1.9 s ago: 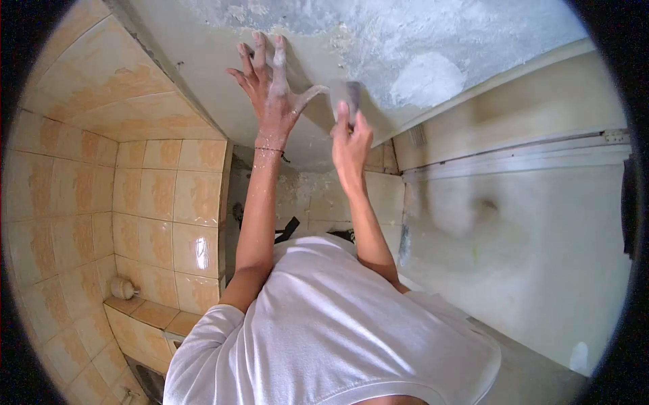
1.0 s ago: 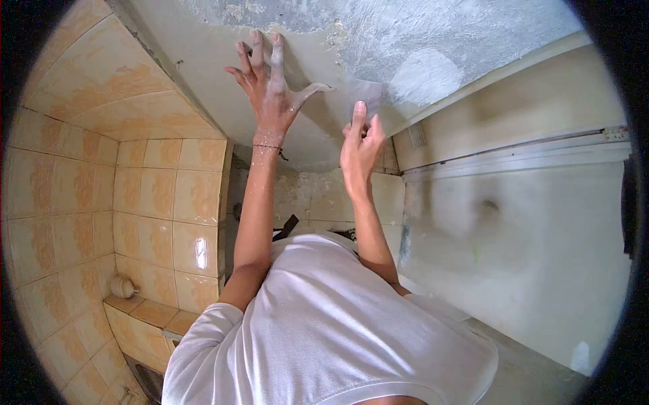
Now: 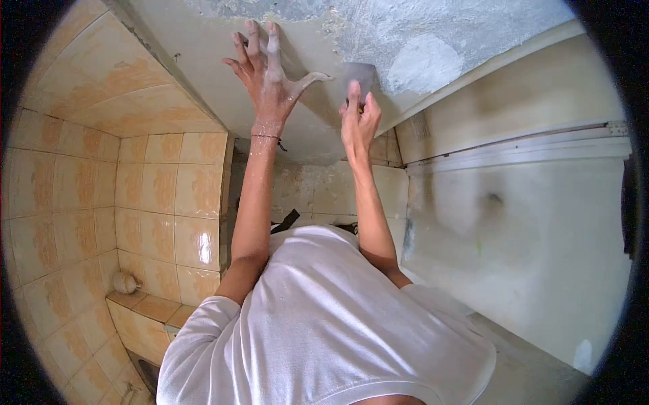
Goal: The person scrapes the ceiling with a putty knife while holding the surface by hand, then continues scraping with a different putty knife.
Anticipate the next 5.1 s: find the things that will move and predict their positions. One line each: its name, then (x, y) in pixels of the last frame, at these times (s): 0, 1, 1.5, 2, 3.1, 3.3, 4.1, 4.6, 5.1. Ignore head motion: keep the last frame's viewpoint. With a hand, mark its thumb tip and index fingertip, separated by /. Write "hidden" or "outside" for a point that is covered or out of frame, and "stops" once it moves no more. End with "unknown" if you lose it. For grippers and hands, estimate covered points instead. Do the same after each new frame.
putty knife with grey and yellow handle: (356, 96) (366, 138) (387, 124) (414, 86) (376, 109) (364, 109) (364, 106) (373, 103) (378, 102)
right hand: (354, 82)/(348, 107) (361, 152)/(361, 134) (393, 127)/(422, 114) (445, 46)/(433, 88) (359, 74)/(357, 89) (342, 71)/(356, 97) (355, 70)/(355, 97) (361, 71)/(359, 95) (366, 61)/(356, 85)

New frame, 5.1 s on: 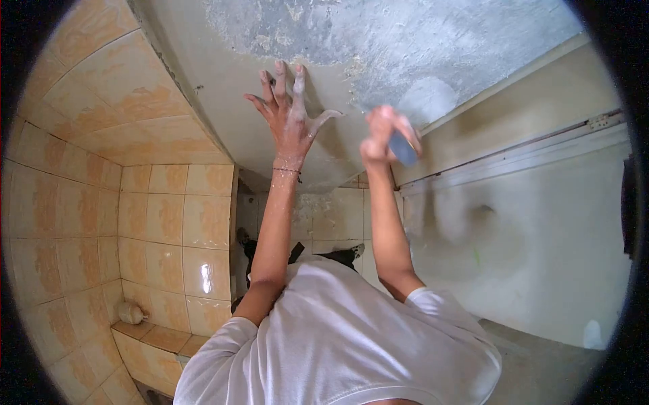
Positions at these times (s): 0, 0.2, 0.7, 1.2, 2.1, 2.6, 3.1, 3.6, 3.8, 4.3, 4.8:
putty knife with grey and yellow handle: (396, 141) (396, 149) (395, 140) (396, 139) (399, 146) (398, 140) (391, 137) (392, 141) (399, 142) (395, 151) (409, 153)
right hand: (386, 106)/(375, 126) (387, 123)/(376, 141) (392, 113)/(386, 139) (397, 122)/(389, 127) (396, 121)/(382, 135) (390, 119)/(380, 138) (389, 118)/(379, 137) (384, 118)/(381, 136) (390, 118)/(387, 137) (385, 120)/(379, 139) (401, 125)/(386, 143)

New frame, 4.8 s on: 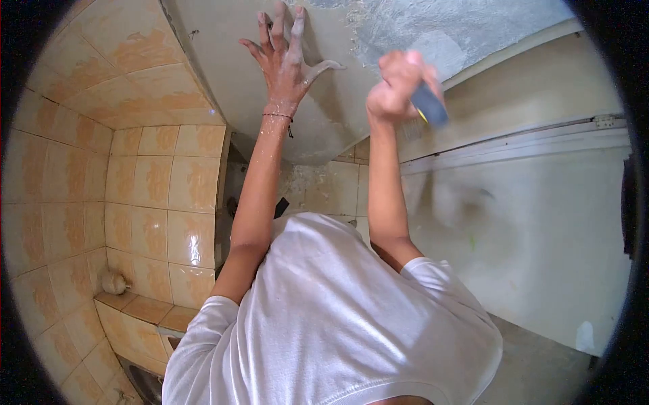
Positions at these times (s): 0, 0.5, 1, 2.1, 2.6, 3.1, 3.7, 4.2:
putty knife with grey and yellow handle: (414, 89) (393, 83) (363, 73) (369, 80) (368, 83) (366, 96) (382, 138) (371, 160)
right hand: (406, 58)/(389, 78) (385, 48)/(374, 73) (338, 36)/(338, 46) (348, 43)/(356, 61) (349, 46)/(365, 81) (345, 61)/(353, 85) (383, 113)/(395, 129) (383, 170)/(371, 164)

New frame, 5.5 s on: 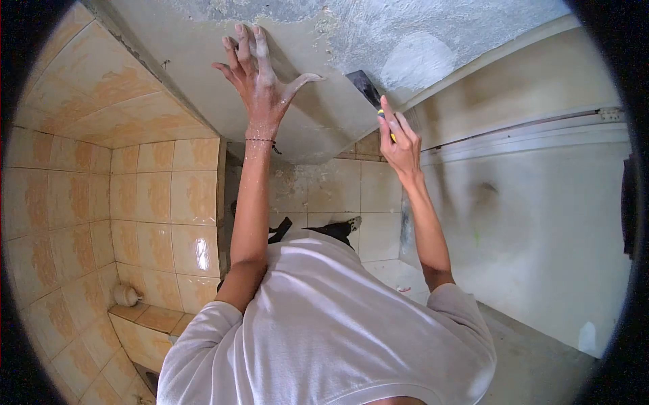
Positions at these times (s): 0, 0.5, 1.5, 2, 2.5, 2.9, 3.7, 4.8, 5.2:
putty knife with grey and yellow handle: (380, 110) (376, 107) (371, 109) (371, 108) (369, 107) (373, 110) (368, 107) stops
right hand: (383, 117)/(381, 97) (380, 117)/(379, 95) (373, 118)/(377, 96) (373, 117)/(376, 94) (369, 115)/(372, 91) (372, 119)/(374, 94) (372, 116)/(373, 91) stops

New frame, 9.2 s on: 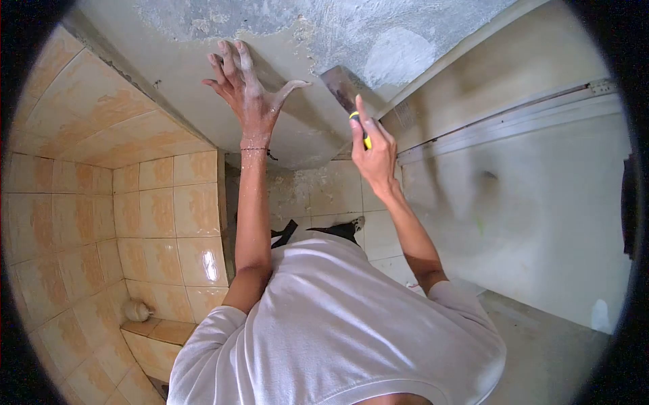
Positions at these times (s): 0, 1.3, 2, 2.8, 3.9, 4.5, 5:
putty knife with grey and yellow handle: (354, 113) (346, 105) (356, 108) (330, 109) (357, 98) stops
right hand: (356, 122)/(360, 96) (349, 115)/(344, 87) (357, 117)/(358, 90) (338, 116)/(336, 88) (360, 110)/(355, 81) (363, 108)/(358, 80) (368, 107)/(354, 81)

